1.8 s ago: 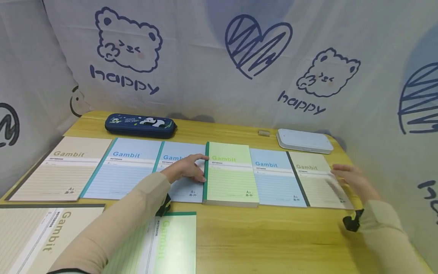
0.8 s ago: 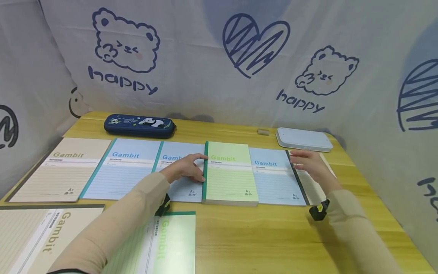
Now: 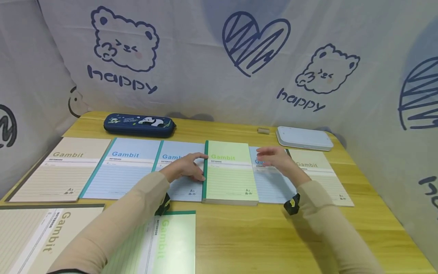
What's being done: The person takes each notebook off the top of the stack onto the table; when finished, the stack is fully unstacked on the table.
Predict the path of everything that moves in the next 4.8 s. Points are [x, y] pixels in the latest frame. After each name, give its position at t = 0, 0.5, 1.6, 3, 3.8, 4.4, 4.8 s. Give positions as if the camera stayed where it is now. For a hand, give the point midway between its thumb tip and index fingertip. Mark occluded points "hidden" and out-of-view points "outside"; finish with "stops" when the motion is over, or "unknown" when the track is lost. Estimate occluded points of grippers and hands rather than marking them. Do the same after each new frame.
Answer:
green Gambit notebook: [230, 170] [230, 170] [231, 169] [251, 170] [271, 171] [271, 182] [264, 197]
right hand: [254, 154] [245, 160] [246, 160] [267, 157] [285, 157] [279, 158] [266, 165]

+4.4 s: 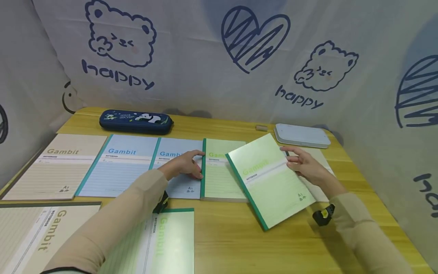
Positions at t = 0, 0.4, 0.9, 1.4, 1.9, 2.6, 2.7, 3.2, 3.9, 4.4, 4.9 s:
green Gambit notebook: [270, 180] [262, 194] [256, 216] [251, 232] [247, 245] stops
right hand: [277, 155] [265, 163] [249, 178] [239, 194] [231, 207] [241, 184] [243, 179] [249, 168] [247, 168] stops

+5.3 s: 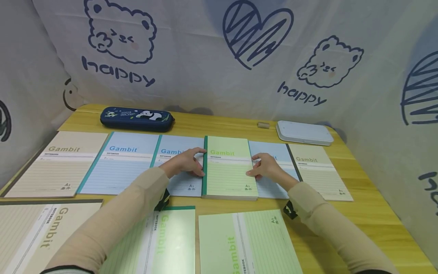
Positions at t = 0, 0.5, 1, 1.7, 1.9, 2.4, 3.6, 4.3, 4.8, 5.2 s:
green Gambit notebook: [230, 167] [231, 166] [239, 166] [253, 165] [260, 166] [282, 170] [332, 216] [338, 236] [334, 239] [328, 240]
right hand: [247, 164] [249, 163] [255, 162] [268, 155] [275, 154] [292, 153] [326, 185] [321, 202] [315, 205] [311, 207]

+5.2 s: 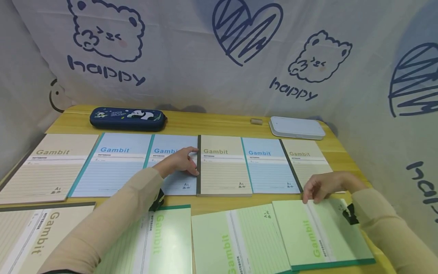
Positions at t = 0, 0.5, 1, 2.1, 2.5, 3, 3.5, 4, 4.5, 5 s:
right hand: [305, 200] [302, 193] [288, 180] [254, 158] [246, 160] [241, 161] [242, 157] [242, 151] [240, 155] [244, 154]

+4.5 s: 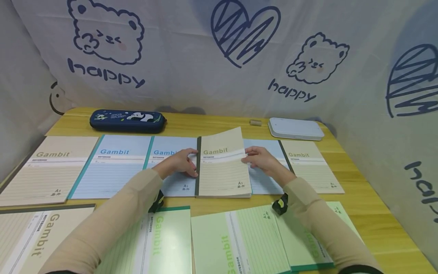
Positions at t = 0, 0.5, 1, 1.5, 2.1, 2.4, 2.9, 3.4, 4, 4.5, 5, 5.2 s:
beige Gambit notebook: [223, 162] [227, 163] [232, 154] [231, 135] [217, 130] [211, 128] [201, 127] [194, 124] stops
right hand: [239, 156] [243, 155] [250, 149] [247, 135] [227, 132] [217, 131] [202, 130] [193, 133] [198, 130] [208, 132] [220, 138] [225, 143]

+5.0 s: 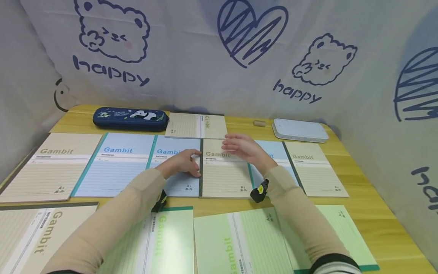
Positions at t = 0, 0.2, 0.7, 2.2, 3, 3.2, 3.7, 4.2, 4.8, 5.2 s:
beige Gambit notebook: [227, 167] [227, 167] [227, 167] [227, 167] [227, 165] [227, 165] [231, 166] [234, 168] [244, 162] [244, 147]
right hand: [224, 138] [228, 143] [238, 151] [240, 148] [240, 151] [241, 152] [243, 152] [248, 154] [258, 149] [262, 145]

